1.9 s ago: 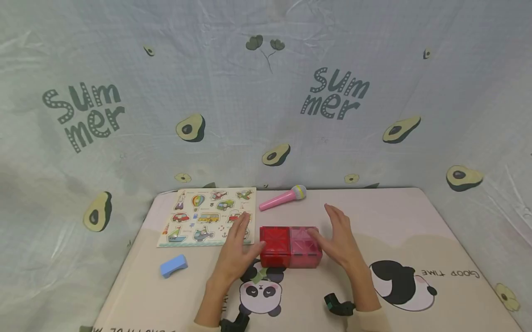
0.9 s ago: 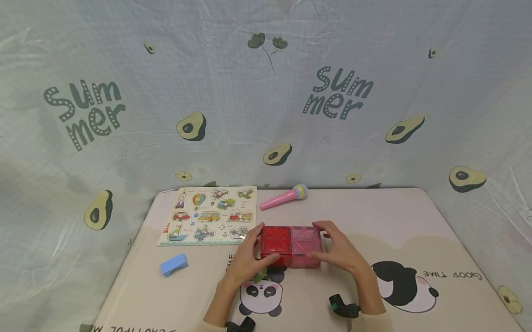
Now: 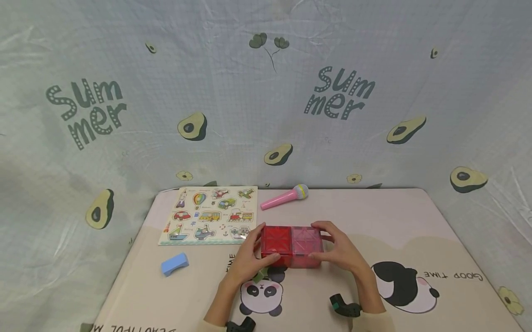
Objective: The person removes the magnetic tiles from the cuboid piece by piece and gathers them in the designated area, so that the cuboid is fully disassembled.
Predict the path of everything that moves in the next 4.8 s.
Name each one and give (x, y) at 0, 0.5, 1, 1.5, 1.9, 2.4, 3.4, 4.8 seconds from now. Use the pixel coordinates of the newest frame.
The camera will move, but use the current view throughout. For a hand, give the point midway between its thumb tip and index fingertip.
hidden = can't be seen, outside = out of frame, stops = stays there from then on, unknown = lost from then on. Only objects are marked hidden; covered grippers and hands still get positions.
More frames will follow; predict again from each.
pink square magnetic tile: (306, 240) (306, 239) (307, 239) (306, 239) (306, 238) (309, 231) (323, 210) (334, 205)
right hand: (307, 239) (307, 239) (307, 239) (307, 238) (309, 235) (312, 229) (328, 208) (339, 204)

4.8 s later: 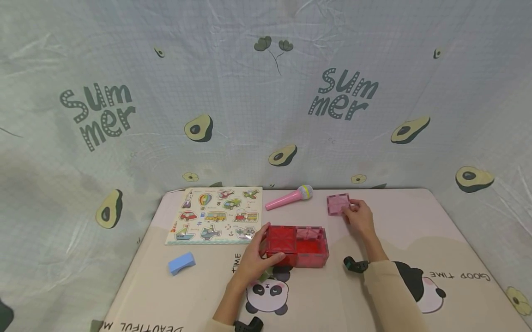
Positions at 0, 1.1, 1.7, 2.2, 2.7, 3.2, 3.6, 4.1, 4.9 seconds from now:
right hand: (344, 204) (343, 207) (343, 209) (345, 207) (346, 203) (343, 201) (337, 204) (329, 212) (320, 230)

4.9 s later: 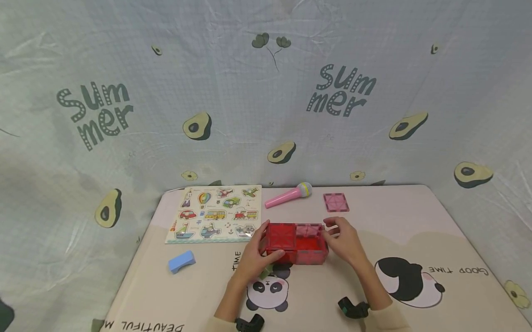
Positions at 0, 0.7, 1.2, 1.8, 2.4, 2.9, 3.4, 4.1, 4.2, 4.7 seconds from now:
pink square magnetic tile: (325, 242) (324, 241) (324, 240) (329, 243) (331, 244) (332, 243) (332, 241) (333, 239) (334, 239) (335, 227)
right hand: (320, 227) (318, 230) (320, 230) (332, 231) (334, 237) (334, 241) (335, 238) (339, 238) (340, 237) (341, 226)

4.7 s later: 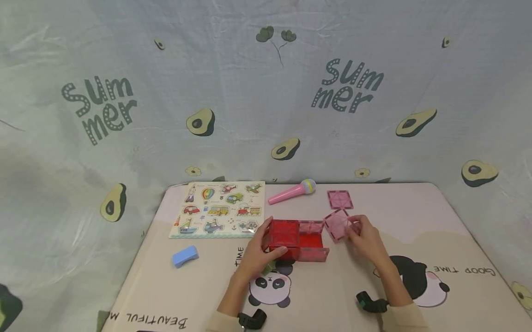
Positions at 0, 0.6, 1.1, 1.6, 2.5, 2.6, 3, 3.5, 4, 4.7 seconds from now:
pink square magnetic tile: (338, 225) (350, 208) (357, 199) (361, 199) (376, 198) stops
right hand: (345, 224) (357, 208) (363, 201) (366, 200) (381, 199) (381, 199) (381, 202) (382, 203) (365, 200) (346, 205)

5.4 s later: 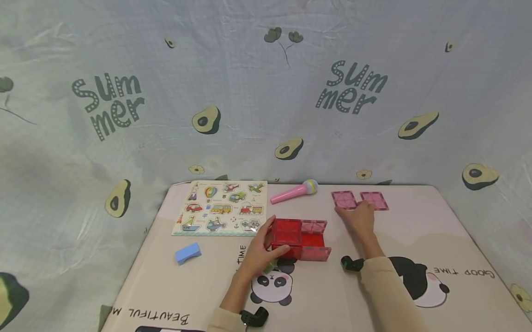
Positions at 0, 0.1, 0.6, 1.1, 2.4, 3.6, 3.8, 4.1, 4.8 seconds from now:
pink square magnetic tile: (315, 254) (315, 254) (315, 254) (315, 254) (315, 253) (316, 256) (316, 256) (317, 256) (326, 247)
right hand: (346, 205) (346, 206) (348, 202) (345, 204) (318, 251) (318, 262) (318, 263) (319, 262) (328, 253)

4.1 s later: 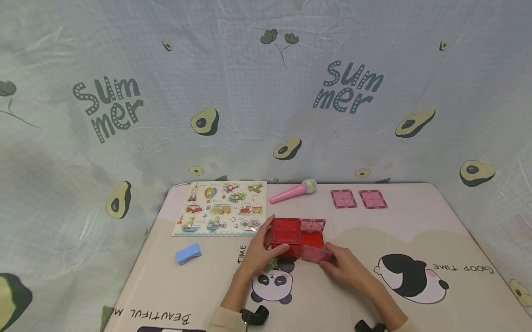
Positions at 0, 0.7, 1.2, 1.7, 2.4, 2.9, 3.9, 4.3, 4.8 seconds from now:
pink square magnetic tile: (316, 255) (325, 246) (337, 234) (347, 226) (367, 212) (391, 196) (405, 195) stops
right hand: (319, 261) (327, 251) (338, 243) (350, 233) (370, 218) (391, 204) (406, 199) (408, 201) (410, 207)

